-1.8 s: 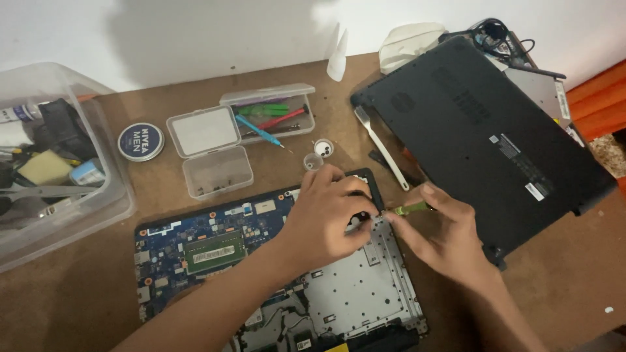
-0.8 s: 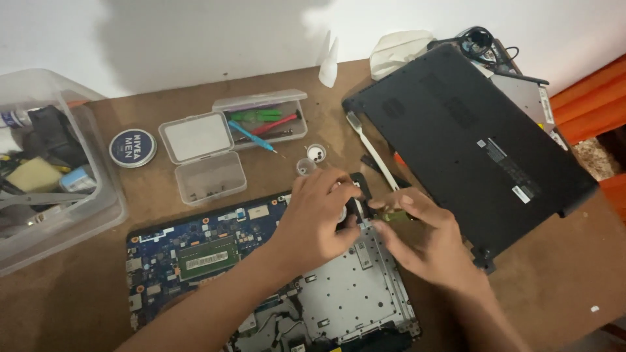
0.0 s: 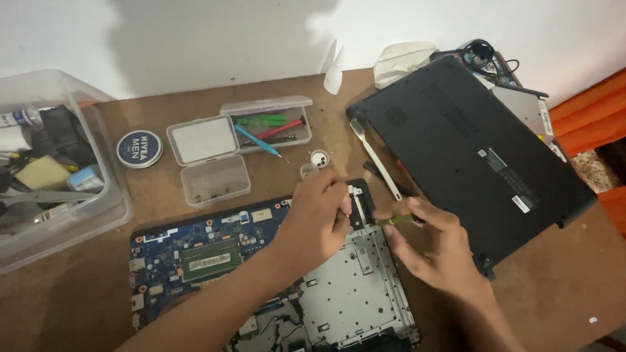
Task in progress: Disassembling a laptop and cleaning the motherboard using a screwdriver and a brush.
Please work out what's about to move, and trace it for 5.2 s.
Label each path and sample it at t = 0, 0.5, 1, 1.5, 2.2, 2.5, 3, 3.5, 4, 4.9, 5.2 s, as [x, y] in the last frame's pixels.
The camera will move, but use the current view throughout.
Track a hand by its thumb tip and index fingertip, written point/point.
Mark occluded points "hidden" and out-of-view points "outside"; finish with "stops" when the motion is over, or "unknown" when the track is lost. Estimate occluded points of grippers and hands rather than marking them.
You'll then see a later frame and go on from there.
left hand: [333, 210]/[339, 217] [339, 205]/[343, 214] [340, 204]/[345, 213] [335, 209]/[342, 212] [335, 207]/[342, 213] [336, 210]/[343, 213] [336, 207]/[343, 213] [337, 209]/[344, 212] [339, 208]/[349, 206] [358, 235]/[363, 224] [356, 234]/[363, 223]
right hand: [392, 235]/[410, 198] [379, 231]/[405, 195] [381, 222]/[412, 185] [388, 235]/[415, 204] [381, 233]/[393, 194] [391, 234]/[407, 196] [384, 237]/[402, 204] [388, 239]/[414, 201] [378, 232]/[408, 194] [393, 213]/[376, 205] [385, 220]/[371, 215]

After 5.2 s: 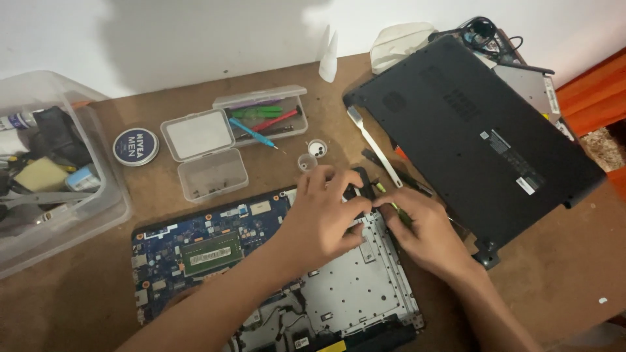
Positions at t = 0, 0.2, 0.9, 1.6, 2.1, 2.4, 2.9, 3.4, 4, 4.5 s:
lime green precision screwdriver: [395, 206] [395, 206] [397, 207] [398, 204] [402, 200] [398, 206] [396, 203] [395, 201] [294, 152] [258, 147]
left hand: [356, 223]/[362, 212] [355, 224]/[364, 211] [354, 223]/[360, 210] [369, 239]/[363, 186] [366, 258]/[363, 185] [362, 258]/[361, 184] [352, 273]/[345, 178] [329, 254]/[310, 181] [189, 204]/[181, 171] [201, 205]/[185, 166]
right hand: [385, 207]/[371, 203] [385, 207]/[372, 201] [387, 221]/[372, 204] [379, 245]/[377, 198] [389, 236]/[387, 191] [373, 261]/[373, 192] [372, 270]/[374, 192] [380, 259]/[376, 192] [292, 168]/[319, 139] [249, 152]/[265, 110]

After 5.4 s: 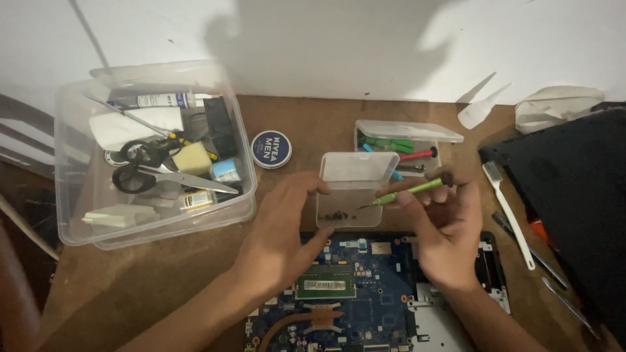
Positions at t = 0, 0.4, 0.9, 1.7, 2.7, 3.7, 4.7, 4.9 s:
lime green precision screwdriver: [411, 191] [395, 201] [383, 208] [381, 205] [390, 199] [468, 201] [624, 276] outside
small clear hinged screw box: [353, 191] [353, 191] [353, 191] [354, 191] [353, 189] [348, 183] [390, 190] [390, 190]
left hand: [330, 228]/[327, 191] [327, 230]/[327, 192] [331, 229]/[327, 191] [331, 231]/[329, 191] [333, 234]/[330, 193] [338, 228]/[323, 189] [580, 324]/[583, 298] [582, 306]/[585, 288]
right hand: [404, 200]/[436, 206] [386, 212]/[409, 191] [378, 214]/[396, 201] [380, 209]/[398, 195] [384, 202]/[401, 183] [482, 195]/[478, 182] outside outside

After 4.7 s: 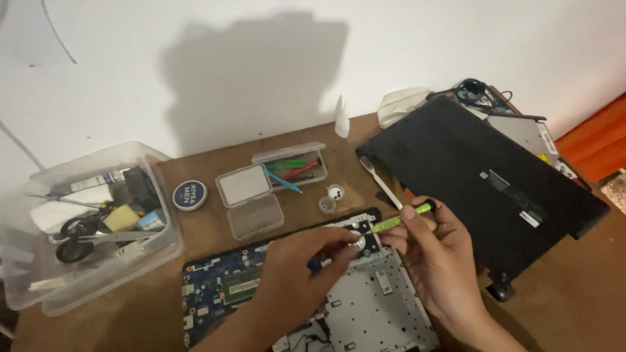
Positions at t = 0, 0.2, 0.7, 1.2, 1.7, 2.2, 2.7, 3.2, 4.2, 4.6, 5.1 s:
lime green precision screwdriver: [401, 218] [418, 212] [417, 208] [399, 210] [391, 214] [393, 218] [388, 219] [387, 220] [393, 213] [385, 212] [380, 214]
left hand: [354, 250]/[359, 236] [362, 241]/[367, 231] [367, 234]/[372, 228] [361, 236]/[364, 232] [358, 238]/[362, 237] [361, 239]/[364, 235] [362, 242]/[364, 236] [361, 235]/[364, 229] [362, 232]/[363, 228] [354, 234]/[367, 230] [352, 236]/[365, 230]
right hand: [408, 209]/[408, 207] [427, 206]/[436, 196] [423, 205]/[436, 178] [401, 213]/[415, 178] [394, 222]/[412, 183] [393, 225]/[412, 182] [388, 228]/[402, 192] [369, 230]/[398, 190] [376, 228]/[406, 188] [382, 228]/[397, 193] [375, 229]/[386, 193]

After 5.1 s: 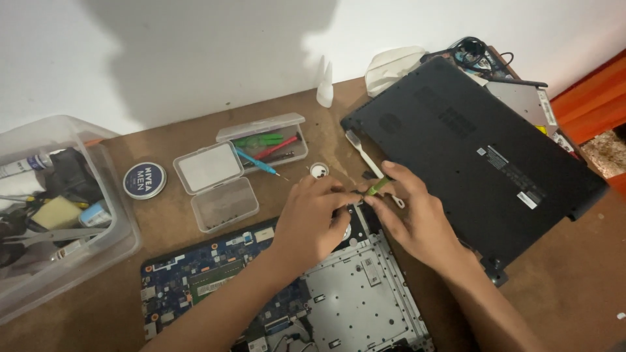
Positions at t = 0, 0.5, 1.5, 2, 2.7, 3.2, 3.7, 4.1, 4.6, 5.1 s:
lime green precision screwdriver: [378, 186] [374, 189] [383, 176] [389, 171] [385, 177] [375, 188] stops
right hand: [371, 202]/[385, 161] [369, 203]/[376, 164] [374, 195]/[397, 150] [376, 192]/[407, 141] [374, 197]/[405, 147] [369, 200]/[384, 161] stops

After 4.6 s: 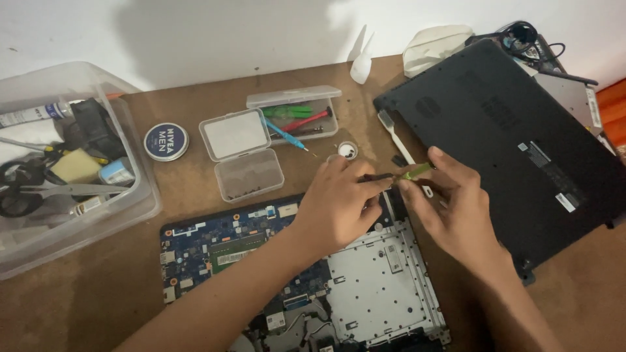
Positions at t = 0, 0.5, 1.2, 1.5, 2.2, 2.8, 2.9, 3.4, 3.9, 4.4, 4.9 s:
right hand: [402, 184]/[434, 146] [404, 185]/[432, 147] [397, 184]/[423, 144] [395, 181]/[423, 144] [399, 188]/[422, 151] [387, 178]/[409, 145] [402, 188]/[420, 154] [391, 181]/[420, 149] [402, 187]/[434, 152] [399, 176]/[415, 189] [390, 177]/[398, 182]

